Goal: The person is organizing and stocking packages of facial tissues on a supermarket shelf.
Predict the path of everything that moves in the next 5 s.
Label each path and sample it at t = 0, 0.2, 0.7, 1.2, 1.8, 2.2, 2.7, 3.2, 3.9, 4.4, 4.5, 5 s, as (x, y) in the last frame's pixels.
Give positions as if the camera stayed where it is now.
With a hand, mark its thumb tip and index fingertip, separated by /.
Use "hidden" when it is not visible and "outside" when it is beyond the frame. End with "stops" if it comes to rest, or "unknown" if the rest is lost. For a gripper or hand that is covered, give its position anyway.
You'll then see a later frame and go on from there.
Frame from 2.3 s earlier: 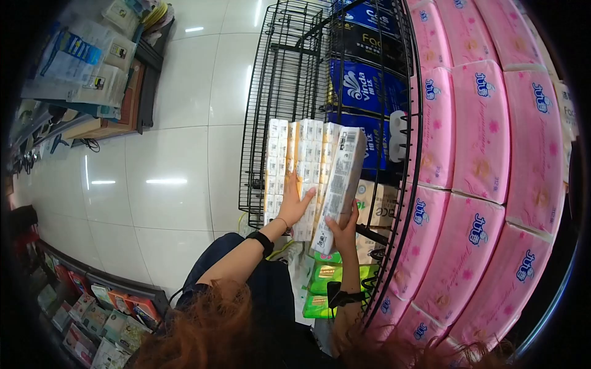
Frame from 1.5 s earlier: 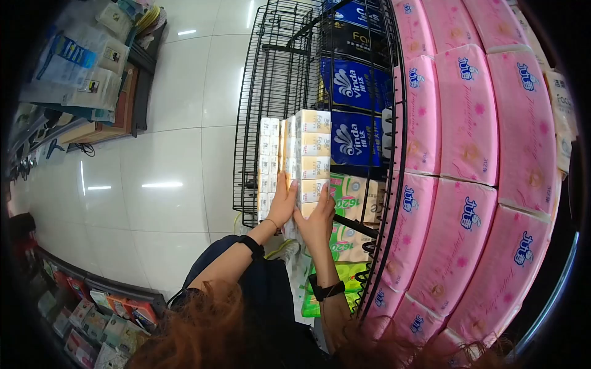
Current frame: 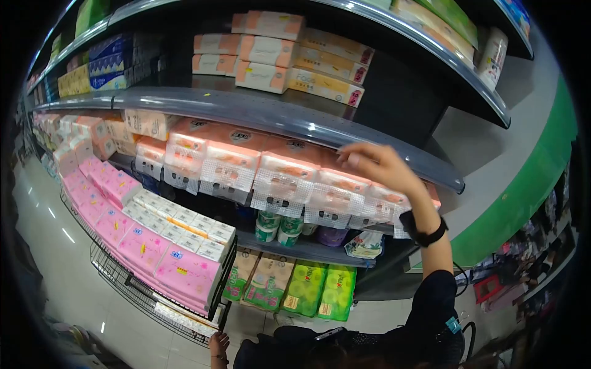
long yellow-and-white Face tissue pack: (325, 87) (325, 87) (316, 87) (331, 94) (376, 166) (246, 356) (204, 360) (187, 336) (183, 332) stops
left hand: (218, 332)/(223, 331) (228, 327)/(230, 324) (243, 314)/(247, 313) (238, 319)/(244, 317) (240, 320)/(244, 321) (213, 359)/(217, 356) (204, 364)/(210, 363) (185, 337)/(175, 335) (181, 331)/(174, 331) (180, 327)/(174, 332) (181, 327)/(175, 332) (176, 325)/(178, 328)
right hand: (362, 136)/(354, 132) (370, 117)/(368, 106) (344, 98)/(346, 79) (360, 100)/(367, 89) (470, 190)/(460, 173) (295, 335)/(279, 320) (230, 359)/(223, 348) (249, 349)/(233, 340) (261, 351)/(250, 343) (255, 351)/(246, 342) (254, 349)/(247, 340) (248, 345)/(242, 336)

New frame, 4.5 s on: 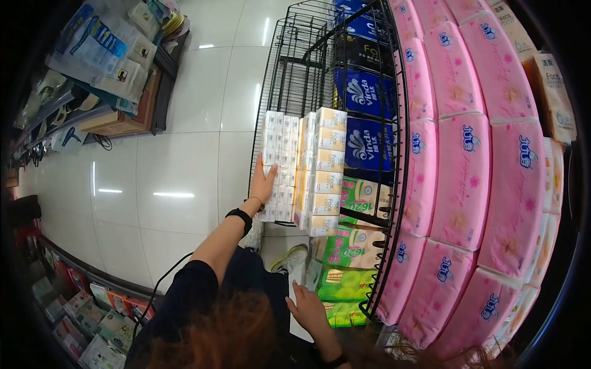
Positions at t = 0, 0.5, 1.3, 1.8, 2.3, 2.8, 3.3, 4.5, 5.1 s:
left hand: (277, 167)/(262, 154) (275, 157)/(270, 156) (277, 155)/(270, 148) (278, 176)/(262, 167) (274, 181)/(264, 172) (277, 153)/(263, 147) (275, 152)/(265, 145) (269, 172)/(262, 168) (269, 190)/(261, 183)
right hand: (289, 299)/(298, 283) (293, 292)/(303, 276) (293, 286)/(301, 271) (298, 281)/(306, 267) (296, 271)/(302, 260) (328, 244)/(335, 244) (339, 241)/(340, 237) (356, 244)/(369, 225) (368, 234)/(373, 223)

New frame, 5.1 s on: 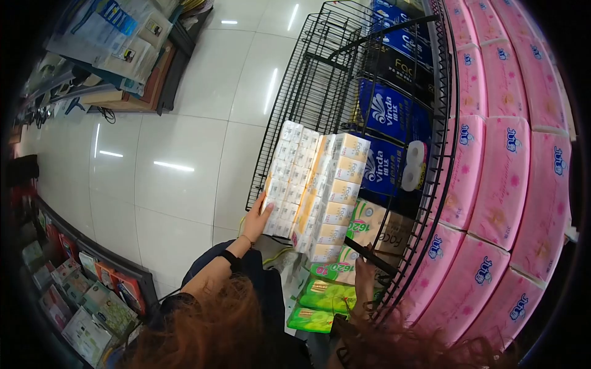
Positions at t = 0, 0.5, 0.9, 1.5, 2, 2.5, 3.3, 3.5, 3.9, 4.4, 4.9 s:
long orange-and-white pocket tissue pack: (341, 199) (341, 199) (341, 199) (341, 199) (341, 199) (341, 199) (341, 199) (341, 199) (341, 199) (339, 203) (346, 211)
left hand: (273, 205)/(265, 193) (275, 204)/(264, 189) (290, 167)/(277, 149) (287, 170)/(275, 153) (303, 139)/(300, 119) (314, 160)/(301, 130) unknown

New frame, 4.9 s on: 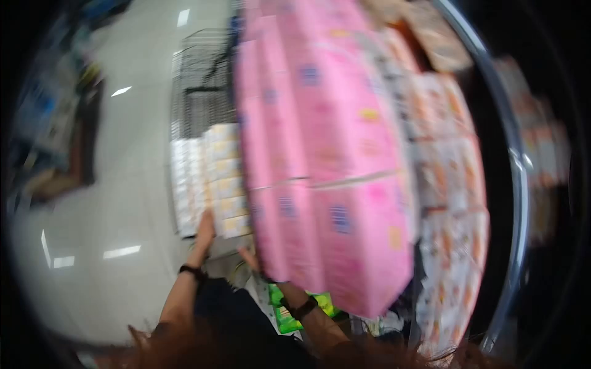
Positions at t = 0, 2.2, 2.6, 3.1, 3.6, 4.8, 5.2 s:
long yellow-and-white Face tissue pack: hidden (541, 189) (534, 213) (539, 283) hidden (81, 245) (93, 184)
long yellow-and-white Face tissue pack: hidden (527, 192) (519, 222) (518, 295) (503, 348) (81, 269) (85, 205)
left hand: (194, 223)/(200, 222) (215, 261)/(218, 258) (230, 258)/(233, 257) (247, 267)/(251, 268) (230, 291)/(230, 288) (54, 233)/(85, 234) (71, 150)/(92, 161)
right hand: (238, 269)/(243, 247) (543, 217)/(534, 217) (541, 259)/(531, 261) unknown

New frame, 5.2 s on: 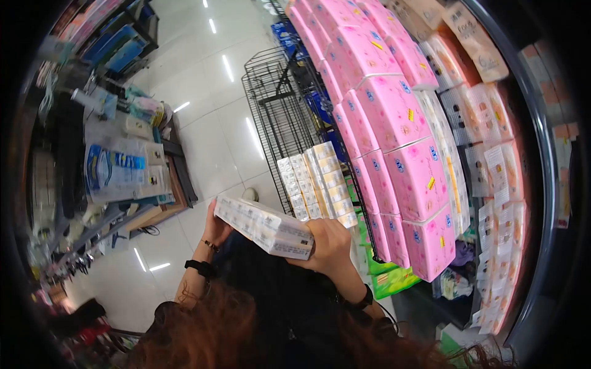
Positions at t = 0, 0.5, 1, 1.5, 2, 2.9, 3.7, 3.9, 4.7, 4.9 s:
long orange-and-white pocket tissue pack: (334, 184) (334, 184) (334, 184) (334, 184) (334, 184) (332, 183) (341, 259) (344, 263) (338, 214) (332, 193)
long yellow-and-white Face tissue pack: (263, 224) (277, 191) (289, 185) (292, 188) (294, 193) (286, 185) stops
long yellow-and-white Face tissue pack: (261, 240) hidden hidden hidden (299, 189) (293, 181) stops
left hand: (212, 196)/(235, 196) (254, 139)/(259, 148) (268, 137)/(270, 140) (275, 139)/(277, 138) (278, 147)/(280, 147) (280, 148)/(279, 145) stops
right hand: (286, 252)/(312, 225) (289, 229)/(310, 228) (292, 222)/(312, 221) (299, 221)/(318, 219) (298, 225)/(320, 228) (340, 217)/(356, 214) (332, 290)/(351, 291) (333, 289)/(352, 291) (337, 250)/(355, 248) (337, 228)/(356, 223)

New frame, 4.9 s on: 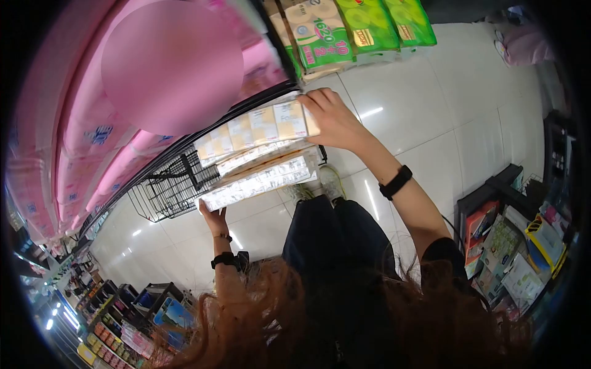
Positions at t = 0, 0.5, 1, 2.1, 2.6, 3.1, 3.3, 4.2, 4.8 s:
long yellow-and-white Face tissue pack: (258, 184) (259, 184) (261, 184) (256, 160) (274, 185) (272, 177) stops
long yellow-and-white Face tissue pack: (260, 169) (262, 169) (264, 168) (257, 148) (264, 155) stops
left hand: (200, 199)/(205, 193) (201, 202)/(206, 195) (200, 200)/(210, 191) (205, 190)/(212, 182) (222, 199)/(228, 191) (219, 191)/(220, 185) (211, 188)/(214, 182) (226, 183)/(213, 179) (229, 183)/(220, 179)
right hand: (304, 129)/(294, 98) (290, 119)/(281, 89) (319, 171)/(317, 169) (320, 140)/(318, 132) (317, 173)/(324, 164) (313, 169)/(330, 149) (309, 169)/(321, 144) (307, 166)/(320, 139) (308, 163)/(320, 140)

